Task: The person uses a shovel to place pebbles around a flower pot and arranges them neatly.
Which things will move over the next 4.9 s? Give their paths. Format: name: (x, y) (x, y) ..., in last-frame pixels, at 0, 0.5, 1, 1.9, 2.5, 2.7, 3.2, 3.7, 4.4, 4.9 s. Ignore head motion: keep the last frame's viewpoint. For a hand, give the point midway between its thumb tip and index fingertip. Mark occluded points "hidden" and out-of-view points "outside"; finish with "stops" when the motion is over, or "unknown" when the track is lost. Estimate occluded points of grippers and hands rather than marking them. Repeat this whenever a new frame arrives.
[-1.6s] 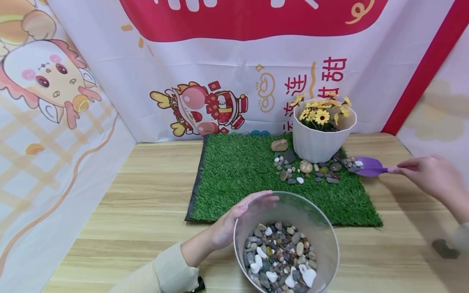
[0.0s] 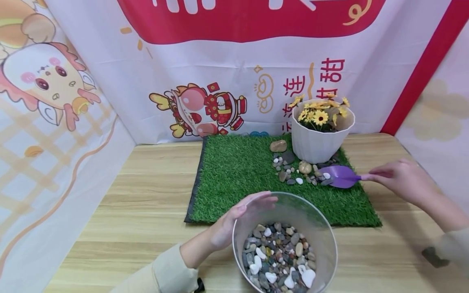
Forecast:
purple shovel with pink handle: (347, 177) (368, 174) (368, 172) (345, 171) (326, 166) (329, 164) (328, 163) (318, 163) (297, 206) (284, 221)
scoop of gray and white pebbles: (324, 177) (345, 173) (342, 174) (321, 172) hidden hidden hidden hidden hidden hidden
right hand: (362, 177) (385, 174) (388, 173) (363, 169) (342, 164) (348, 162) (349, 164) (342, 162) (328, 201) (302, 212)

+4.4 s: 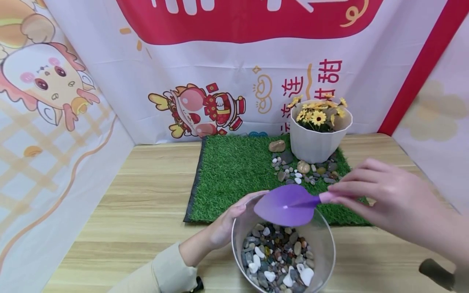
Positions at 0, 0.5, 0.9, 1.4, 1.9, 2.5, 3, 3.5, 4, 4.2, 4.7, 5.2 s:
purple shovel with pink handle: (295, 204) (282, 220) (280, 228) (276, 241) (279, 248) (281, 248) (285, 230) (295, 211) (300, 182) (302, 169) (294, 162) (294, 160)
scoop of gray and beige pebbles: hidden hidden hidden hidden hidden (251, 254) (252, 237) (260, 213) (268, 181) (272, 167) (270, 158) (275, 157)
right hand: (326, 199) (300, 210) (295, 222) (288, 232) (289, 238) (297, 235) (309, 220) (325, 202) (329, 177) (329, 166) (313, 161) (307, 162)

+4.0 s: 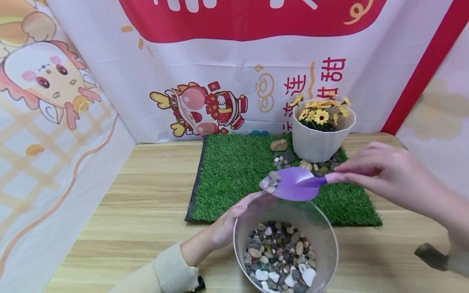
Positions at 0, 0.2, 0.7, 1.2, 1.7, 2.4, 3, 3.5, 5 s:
purple shovel with pink handle: (303, 182) (305, 169) (296, 162) (296, 160) (293, 159) (294, 156) (299, 156) (302, 159) (323, 169)
scoop of gray and beige pebbles: (270, 181) (274, 167) (272, 158) (277, 156) (275, 157) (274, 159) stops
right hand: (332, 178) (332, 166) (316, 161) (309, 161) (304, 158) (304, 155) (310, 155) (317, 161) (349, 173)

